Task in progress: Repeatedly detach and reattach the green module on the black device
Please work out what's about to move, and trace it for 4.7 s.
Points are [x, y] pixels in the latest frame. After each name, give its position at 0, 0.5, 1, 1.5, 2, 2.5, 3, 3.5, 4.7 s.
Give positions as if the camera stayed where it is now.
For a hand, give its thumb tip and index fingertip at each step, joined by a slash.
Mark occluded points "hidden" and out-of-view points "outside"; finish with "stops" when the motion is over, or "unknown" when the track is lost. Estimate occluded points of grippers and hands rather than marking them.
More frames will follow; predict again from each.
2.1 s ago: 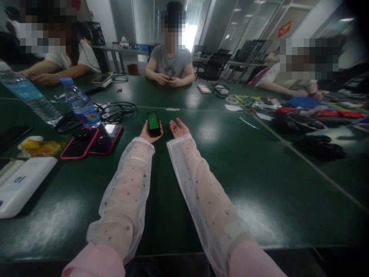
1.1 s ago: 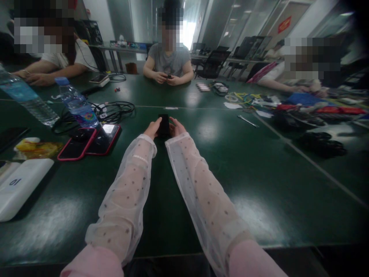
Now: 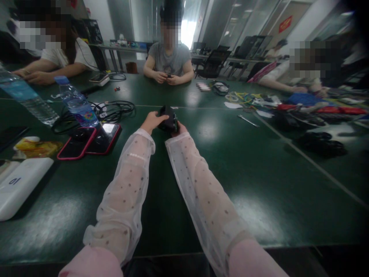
black plastic device case: [166, 118] [155, 122] [155, 122] [155, 123] [155, 122] [155, 123] [154, 120] stops
left hand: [168, 116]/[164, 114] [149, 110]/[162, 116] [147, 112]/[161, 118] [147, 113]/[160, 117] [146, 114]/[159, 118] [145, 113]/[159, 118] [144, 113]/[159, 116] [145, 112]/[159, 114] [141, 113]/[157, 115]

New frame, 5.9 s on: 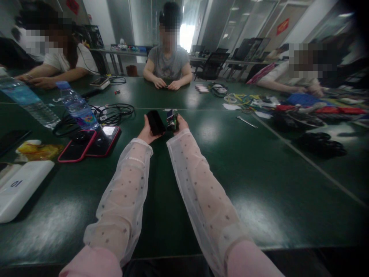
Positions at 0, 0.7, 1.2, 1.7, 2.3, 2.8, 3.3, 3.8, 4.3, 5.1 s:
black plastic device case: [156, 122] [156, 124] [151, 126] [150, 126] [155, 125] [164, 123] [167, 120] [170, 113] [158, 123] [157, 123]
green circuit board module: [172, 120] [162, 121] [150, 121] [150, 121] [157, 121] [162, 123] [168, 126] [173, 128] [173, 123] [173, 123]
left hand: [145, 115]/[159, 120] [146, 115]/[162, 120] [141, 121]/[154, 120] [141, 120]/[153, 120] [147, 117]/[159, 120] [164, 120]/[164, 122] [174, 124]/[168, 122] [170, 116]/[168, 116] [151, 117]/[162, 122] [150, 117]/[162, 122]
right hand: [177, 114]/[175, 112] [161, 112]/[162, 105] [167, 113]/[165, 111] [177, 123]/[174, 121] [174, 121]/[172, 119] [172, 119]/[169, 117] [173, 119]/[169, 118] [176, 122]/[173, 118] stops

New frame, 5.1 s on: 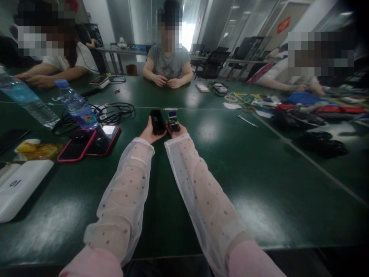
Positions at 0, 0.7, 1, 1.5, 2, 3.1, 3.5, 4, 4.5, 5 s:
black plastic device case: [157, 122] [158, 122] [158, 122] [158, 122] [158, 123] [154, 124] [156, 124] [163, 123] [167, 120] [168, 119]
green circuit board module: [173, 122] [173, 122] [172, 121] [170, 121] [162, 115] [153, 120] [157, 119] [166, 120] hidden hidden
left hand: [150, 116]/[162, 121] [150, 116]/[162, 120] [150, 116]/[162, 121] [150, 116]/[162, 120] [151, 116]/[163, 119] [146, 118]/[157, 120] [150, 116]/[159, 120] [162, 118]/[163, 120] [171, 121]/[164, 122] [174, 121]/[164, 120]
right hand: [176, 121]/[171, 118] [176, 121]/[171, 119] [176, 120]/[171, 118] [174, 120]/[173, 115] [167, 110]/[165, 104] [181, 122]/[176, 120] [178, 122]/[174, 120] [173, 119]/[169, 116] [173, 120]/[167, 118] [175, 119]/[168, 119]

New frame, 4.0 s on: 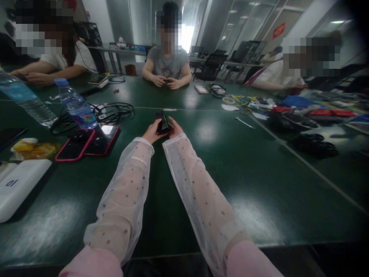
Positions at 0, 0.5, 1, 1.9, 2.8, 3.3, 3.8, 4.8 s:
black plastic device case: [163, 124] [167, 121] [167, 119] [151, 122] stops
green circuit board module: [166, 121] hidden hidden [174, 123] stops
left hand: [162, 118]/[163, 121] [170, 122]/[164, 122] [173, 122]/[164, 120] [141, 117]/[155, 119] stops

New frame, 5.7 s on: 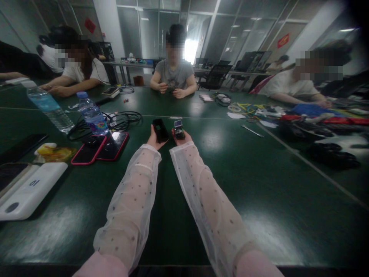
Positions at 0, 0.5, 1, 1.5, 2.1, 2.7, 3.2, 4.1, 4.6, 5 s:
black plastic device case: [160, 131] [160, 131] [158, 131] [160, 133] [161, 132] [173, 131] [177, 129] [160, 130] stops
green circuit board module: [179, 129] [176, 123] [164, 125] [160, 128] [161, 128] hidden hidden [180, 131] stops
left hand: [151, 125]/[164, 128] [152, 125]/[163, 128] [154, 124]/[166, 125] [151, 125]/[162, 128] [153, 125]/[164, 127] [173, 128]/[171, 131] [183, 132]/[174, 129] [153, 124]/[166, 128] stops
right hand: [181, 129]/[177, 126] [182, 122]/[183, 117] [162, 126]/[161, 120] [183, 126]/[178, 126] [186, 130]/[182, 128] [180, 128]/[176, 126] [182, 129]/[174, 128] [185, 130]/[178, 125] stops

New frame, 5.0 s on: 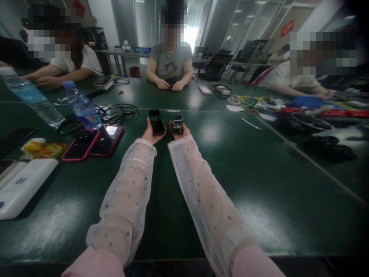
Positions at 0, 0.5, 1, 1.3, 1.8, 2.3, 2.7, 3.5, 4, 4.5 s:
black plastic device case: [157, 122] [157, 122] [156, 122] [156, 122] [157, 124] [157, 124] [153, 125] [156, 126] [161, 124] [171, 124]
green circuit board module: [178, 125] [177, 124] [177, 125] [177, 125] [164, 116] [161, 117] [153, 121] [157, 121] [164, 121] hidden
left hand: [148, 118]/[163, 120] [148, 118]/[163, 120] [147, 118]/[162, 120] [147, 118]/[161, 121] [149, 118]/[163, 120] [151, 118]/[164, 120] [145, 121]/[157, 121] [148, 119]/[159, 121] [157, 119]/[163, 122] [177, 123]/[169, 124]
right hand: [182, 123]/[175, 119] [182, 123]/[176, 119] [182, 123]/[175, 120] [182, 123]/[175, 120] [173, 107]/[171, 104] [167, 111]/[167, 109] [180, 120]/[177, 120] [186, 123]/[183, 121] [184, 122]/[180, 119] [179, 120]/[175, 121]

